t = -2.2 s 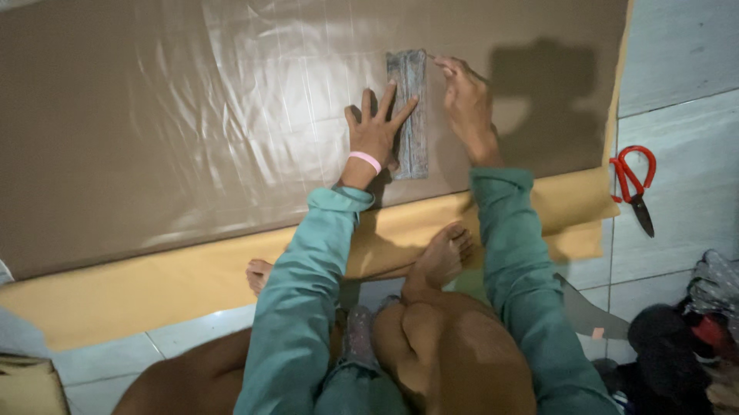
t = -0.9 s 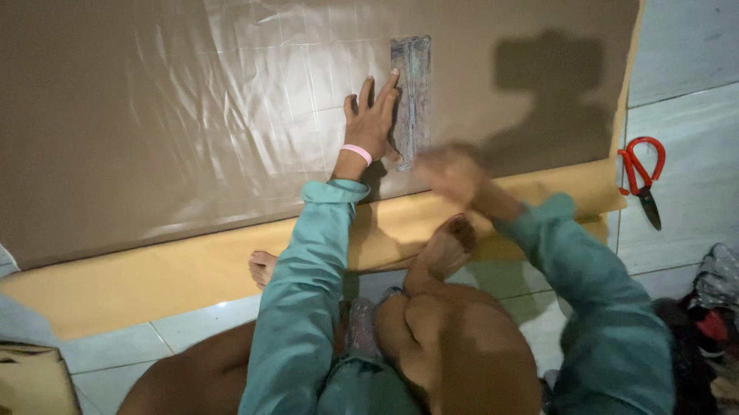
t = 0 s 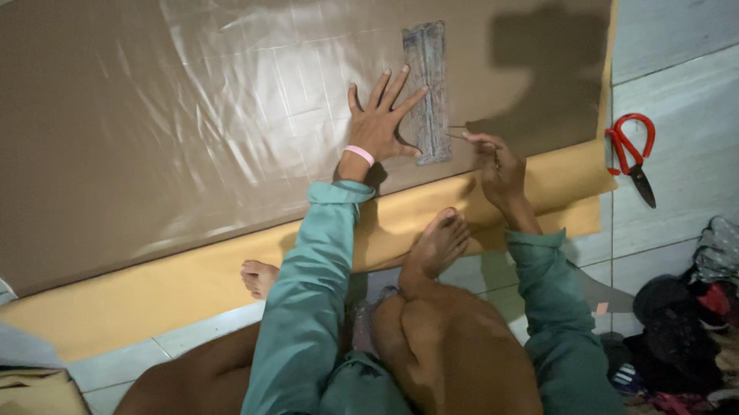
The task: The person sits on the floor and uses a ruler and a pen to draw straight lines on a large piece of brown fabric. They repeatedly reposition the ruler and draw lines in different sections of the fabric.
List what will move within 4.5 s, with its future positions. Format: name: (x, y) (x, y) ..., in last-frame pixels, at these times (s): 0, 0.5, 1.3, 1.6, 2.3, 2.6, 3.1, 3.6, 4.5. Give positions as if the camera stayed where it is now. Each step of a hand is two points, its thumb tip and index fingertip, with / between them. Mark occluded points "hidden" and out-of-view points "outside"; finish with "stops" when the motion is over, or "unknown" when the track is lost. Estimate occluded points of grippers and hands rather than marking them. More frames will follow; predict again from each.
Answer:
thin pen: (464, 136) (462, 134) (445, 45) (449, 181) (443, 68) (435, 168) (458, 144) (470, 147) (473, 126)
left hand: (416, 163)/(427, 89) (416, 164)/(427, 87) (407, 161)/(425, 87) (405, 162)/(426, 86) (408, 167)/(408, 81) (408, 163)/(411, 80) (425, 160)/(435, 89) (418, 161)/(431, 90) (418, 162)/(428, 88)
right hand: (486, 142)/(474, 136) (481, 141)/(471, 135) (456, 62)/(448, 42) (454, 178)/(446, 162) (456, 98)/(446, 79) (445, 175)/(434, 163) (475, 147)/(463, 141) (493, 153)/(478, 147) (489, 134)/(477, 125)

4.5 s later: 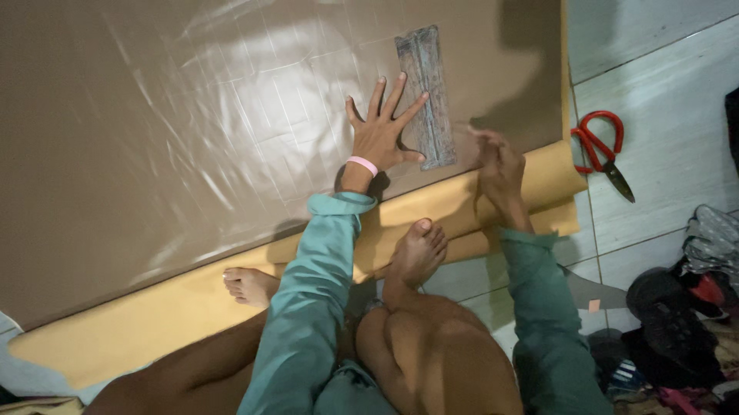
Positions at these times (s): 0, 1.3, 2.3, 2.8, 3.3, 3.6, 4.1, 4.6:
gray rectangular ruler: (426, 98) (420, 97) (420, 97) (451, 100) (451, 92) stops
thin pen: (473, 131) (456, 139) (485, 132) (499, 129) (501, 131) (501, 129) (498, 130) (495, 123)
left hand: (421, 170)/(427, 97) (415, 165)/(422, 93) (414, 167)/(404, 85) (440, 167)/(451, 100) (442, 163)/(451, 94) stops
right hand: (489, 137)/(477, 130) (461, 152)/(451, 141) (443, 149)/(433, 142) (517, 137)/(500, 129) (525, 140)/(509, 132) (526, 139)/(510, 131) (524, 139)/(508, 132) (520, 131)/(503, 125)

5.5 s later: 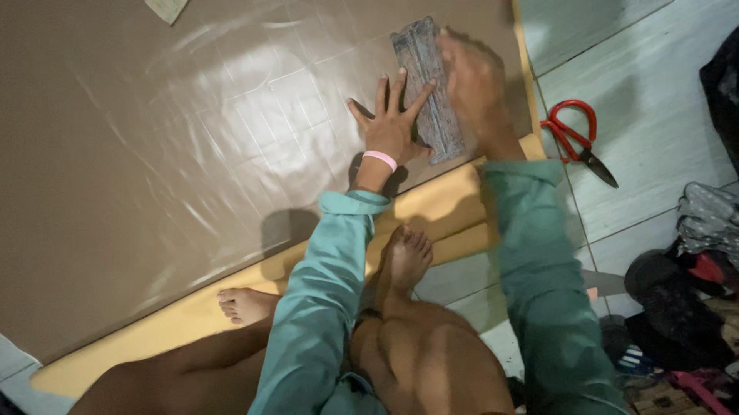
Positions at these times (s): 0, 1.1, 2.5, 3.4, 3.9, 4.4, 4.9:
gray rectangular ruler: (428, 90) (428, 90) (456, 83) (452, 86) stops
thin pen: hidden hidden (497, 135) (508, 118) (490, 141) (472, 162) (469, 59)
left hand: (428, 157)/(433, 83) (428, 158)/(407, 82) (455, 154)/(453, 83) (450, 155)/(448, 84) (444, 155)/(446, 75) (441, 153)/(443, 71) (446, 155)/(432, 73)
right hand: (458, 69)/(447, 45) (449, 112)/(436, 99) (529, 141)/(508, 134) (522, 118)/(503, 112) (479, 71)/(469, 49) (479, 174)/(470, 169) (478, 85)/(466, 71)

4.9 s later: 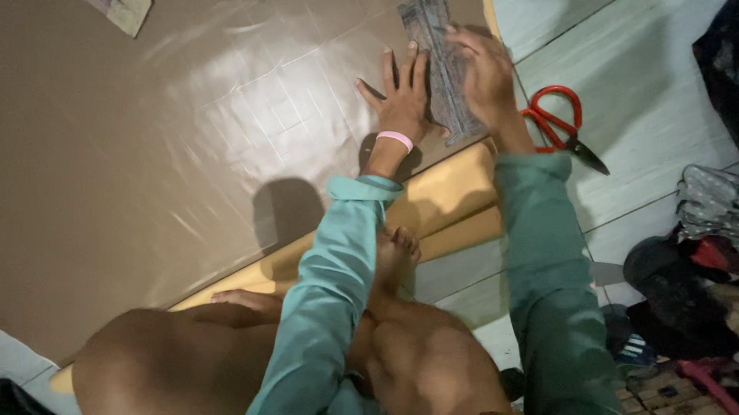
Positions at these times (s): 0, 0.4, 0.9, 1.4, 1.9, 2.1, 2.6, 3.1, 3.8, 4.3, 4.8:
gray rectangular ruler: (443, 68) (424, 71) (225, 167) (182, 180) (202, 175) (206, 176) (286, 74) stops
thin pen: (456, 33) (428, 125) (400, 219) (396, 217) (441, 176) (481, 151) (416, 186) hidden hidden (456, 96) (450, 111)
large brown fabric with yellow backing: (248, 127) (248, 127) (248, 127) (248, 127) (248, 127) (248, 127) (248, 127) (268, 77) (320, 101) (334, 114) (335, 107)
left hand: (444, 138)/(422, 52) (431, 130)/(447, 57) (280, 166)/(255, 150) (237, 183)/(215, 171) (276, 169)/(240, 156) (289, 170)/(246, 154) (271, 165)/(266, 116) (307, 255)/(308, 212) (339, 289)/(354, 275) (353, 355)/(362, 341) (313, 351)/(300, 311)
right hand: (469, 60)/(454, 46) (487, 143)/(479, 127) (389, 233)/(379, 213) (374, 230)/(363, 210) (424, 182)/(434, 151) (453, 159)/(475, 126) (404, 224)/(394, 184) (426, 196)/(413, 155) (403, 156)/(416, 109) (401, 123)/(408, 79) (402, 114)/(409, 76)

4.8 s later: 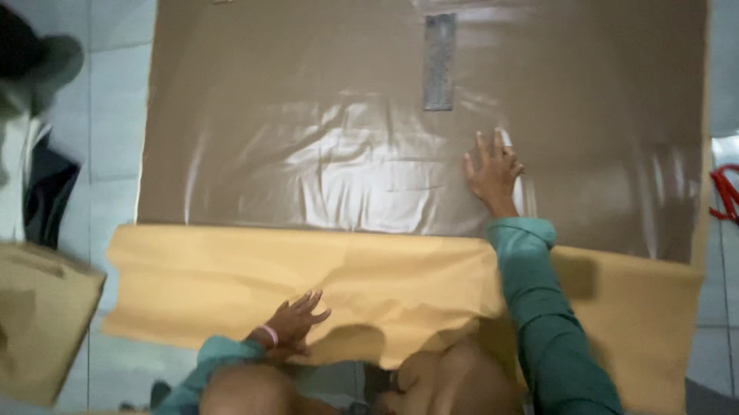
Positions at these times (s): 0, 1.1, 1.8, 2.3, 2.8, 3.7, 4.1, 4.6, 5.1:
gray rectangular ruler: (439, 62) (430, 97) (224, 153) (171, 158) (171, 158) (125, 198) (142, 198) (160, 200) (171, 200)
thin pen: (506, 165) (475, 161) (368, 203) (300, 230) (285, 232) (195, 217) stops
large brown fabric with yellow backing: (421, 133) (391, 155) stops
left hand: (317, 338)/(321, 297) (303, 263)/(303, 231) (264, 199)/(263, 177) (253, 229)/(243, 208) (246, 256)/(233, 225) (152, 241)/(143, 207) (157, 248)/(156, 200) stops
right hand: (467, 157)/(480, 133) (430, 146)/(453, 128) (278, 221)/(288, 202) (271, 230)/(278, 208) (255, 239)/(264, 221) (168, 243)/(181, 205) stops

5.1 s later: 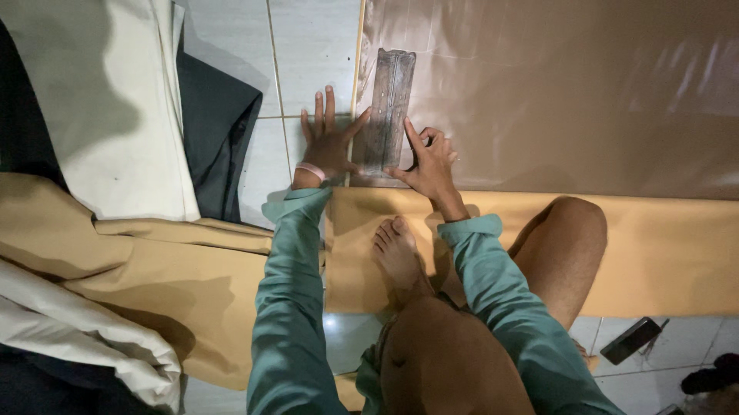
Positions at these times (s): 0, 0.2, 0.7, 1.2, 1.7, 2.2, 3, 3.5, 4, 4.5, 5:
gray rectangular ruler: (388, 112) (389, 111) (388, 111) (388, 122) (388, 122) (388, 122) (388, 122) (388, 122) (410, 131) (426, 121) (426, 122)
thin pen: (436, 143) (438, 143) (435, 143) (430, 124) (425, 102) (419, 77) (384, 183) (412, 89) (426, 152) (476, 153) (468, 152)
left hand: (361, 176)/(369, 110) (363, 177)/(370, 112) (368, 168)/(368, 116) (398, 156)/(381, 140) (388, 160)/(391, 140) (383, 139)/(398, 121) (374, 174)/(401, 118) (374, 172)/(381, 103) (393, 186)/(414, 129) (411, 180)/(432, 121) (409, 178)/(432, 120)
right hand: (387, 176)/(407, 122) (387, 177)/(407, 123) (387, 176)/(406, 126) (372, 163)/(359, 160) (385, 102)/(371, 95) (432, 92)/(427, 80) (398, 202)/(388, 192) (420, 116)/(414, 103) (448, 163)/(437, 156) (501, 162)/(488, 158) (492, 159)/(479, 154)

